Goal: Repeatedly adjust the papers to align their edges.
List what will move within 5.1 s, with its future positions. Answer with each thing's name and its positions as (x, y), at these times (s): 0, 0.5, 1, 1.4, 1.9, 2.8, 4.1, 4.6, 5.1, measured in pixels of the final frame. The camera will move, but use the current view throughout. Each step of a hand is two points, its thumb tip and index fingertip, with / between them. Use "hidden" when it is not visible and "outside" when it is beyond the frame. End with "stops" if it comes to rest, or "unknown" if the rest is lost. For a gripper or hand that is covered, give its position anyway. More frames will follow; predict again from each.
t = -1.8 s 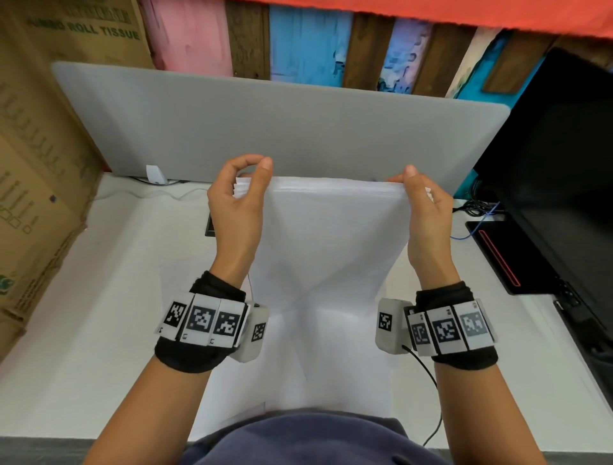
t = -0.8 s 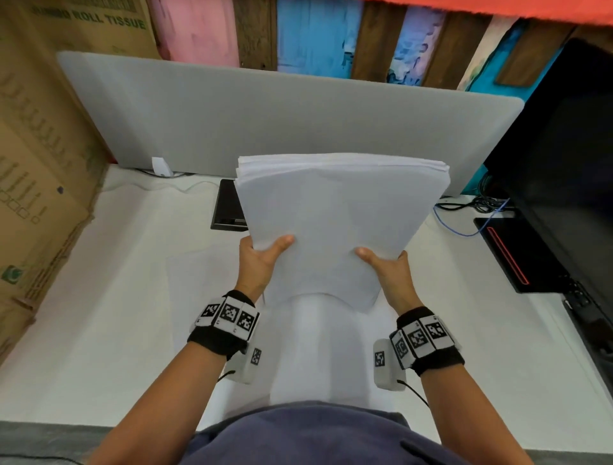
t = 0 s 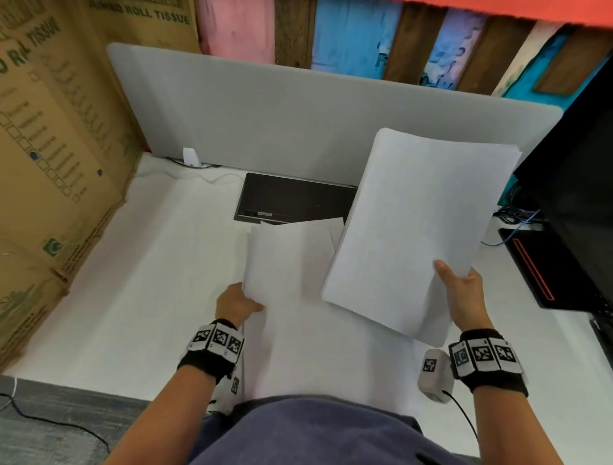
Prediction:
thick stack of white paper: (417, 235) (401, 243) (394, 248) (396, 251) (400, 249) (394, 245) (362, 226) (357, 192) (353, 224)
loose white paper sheets: (297, 307) (290, 287) (286, 285) (277, 237) (277, 275) (263, 213) hidden hidden hidden
left hand: (264, 308)/(250, 295) (253, 272)/(252, 265) (258, 278)/(252, 270) (234, 221)/(239, 232) (231, 264)/(235, 266) (215, 206)/(216, 228) (313, 234)/(305, 216) (311, 228)/(299, 201) (315, 188)/(301, 167)
right hand: (436, 260)/(438, 253) (429, 262)/(429, 257) (426, 265)/(426, 261) (427, 265)/(431, 263) (435, 263)/(437, 262) (431, 256)/(434, 254) (412, 239)/(433, 247) (388, 238)/(402, 231) (396, 219)/(413, 187)

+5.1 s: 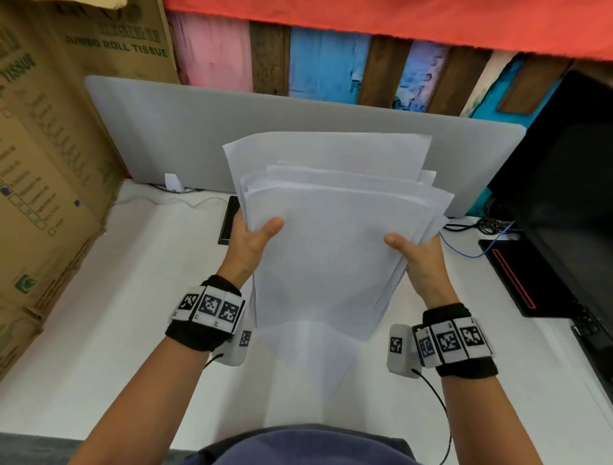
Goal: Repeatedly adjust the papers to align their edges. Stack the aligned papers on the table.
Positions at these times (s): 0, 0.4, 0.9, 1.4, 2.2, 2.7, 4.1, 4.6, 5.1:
thick stack of white paper: (333, 249) (341, 250) (343, 252) (337, 260) (337, 267) (340, 270) (325, 272) (333, 209) (265, 289)
loose white paper sheets: (316, 355) (316, 355) (316, 355) (316, 355) (316, 355) (316, 355) (316, 355) (316, 355) (352, 294)
left hand: (292, 217)/(280, 195) (273, 155)/(275, 154) (281, 144)/(275, 142) (305, 233)/(287, 205) (296, 234)/(288, 224) (283, 190)/(291, 183) (286, 311)/(278, 286) (281, 259)/(274, 235) (228, 312)/(227, 295)
right hand: (374, 243)/(389, 210) (436, 161)/(411, 169) (431, 163)/(428, 162) (385, 240)/(393, 224) (385, 246)/(393, 238) (419, 213)/(407, 218) (348, 301)/(357, 280) (365, 252)/(365, 242) (377, 309)/(408, 313)

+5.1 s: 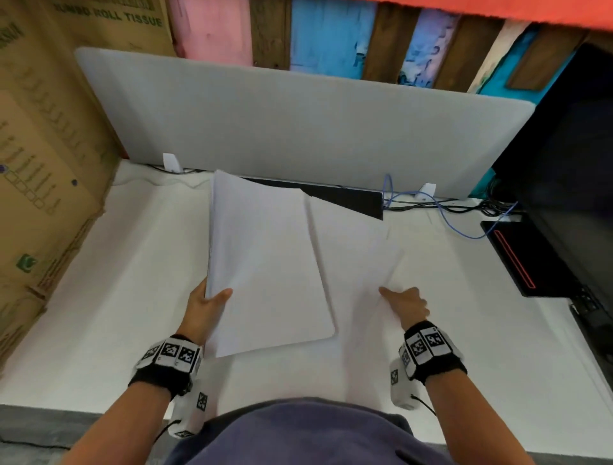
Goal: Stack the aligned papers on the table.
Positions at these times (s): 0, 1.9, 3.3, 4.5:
thick stack of white paper: (268, 268) (311, 254) (348, 222) (354, 204)
loose white paper sheets: (354, 273) (325, 251) hidden hidden
left hand: (231, 291)/(230, 275) (135, 280)/(116, 301) (300, 148)/(279, 142) (322, 187)/(314, 162)
right hand: (379, 289)/(410, 293) (352, 260)/(354, 247) (434, 140)/(422, 149) (390, 196)/(410, 180)

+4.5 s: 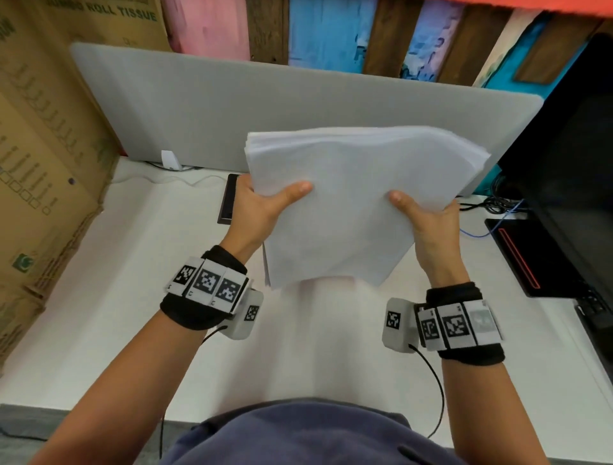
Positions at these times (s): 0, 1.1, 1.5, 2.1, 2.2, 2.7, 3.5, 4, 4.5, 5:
thick stack of white paper: (350, 206) (329, 233) (328, 236) (342, 193) (357, 180) (332, 254) (329, 254) (329, 255) (324, 256) (315, 188)
left hand: (315, 190)/(307, 164) (285, 184)/(268, 162) (299, 197)/(271, 168) (264, 200)/(255, 191) (272, 203)/(266, 191) (258, 224)/(251, 216) (255, 203)/(246, 193) (262, 216)/(246, 211) (257, 212)/(246, 211) (263, 194)/(222, 176)
right hand: (389, 198)/(409, 181) (379, 178)/(408, 144) (313, 189)/(316, 167) (420, 193)/(423, 183) (416, 210)/(421, 202) (408, 238)/(413, 236) (414, 229)/(407, 226) (419, 218)/(417, 235) (316, 244)/(321, 222) (368, 198)/(370, 194)

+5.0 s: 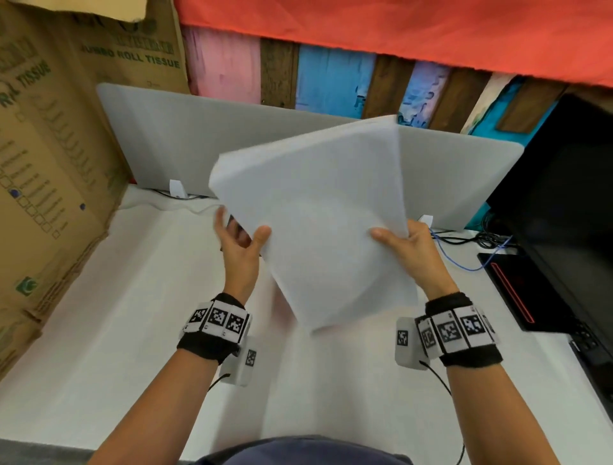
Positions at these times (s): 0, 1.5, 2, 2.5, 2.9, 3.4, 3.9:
thick stack of white paper: (321, 221) (338, 263) (334, 267) (333, 264) (339, 275) (355, 345) (360, 345)
left hand: (272, 225)/(232, 207) (287, 183)/(275, 158) (302, 239)/(285, 210) (303, 283)/(295, 262) (313, 284)/(307, 265) (313, 340)/(308, 328) (324, 336)/(313, 332)
right hand: (370, 231)/(371, 227) (403, 198)/(406, 191) (372, 261)/(381, 236) (352, 295)/(356, 271) (363, 298)/(368, 288) (390, 348)/(405, 363) (391, 348)/(416, 353)

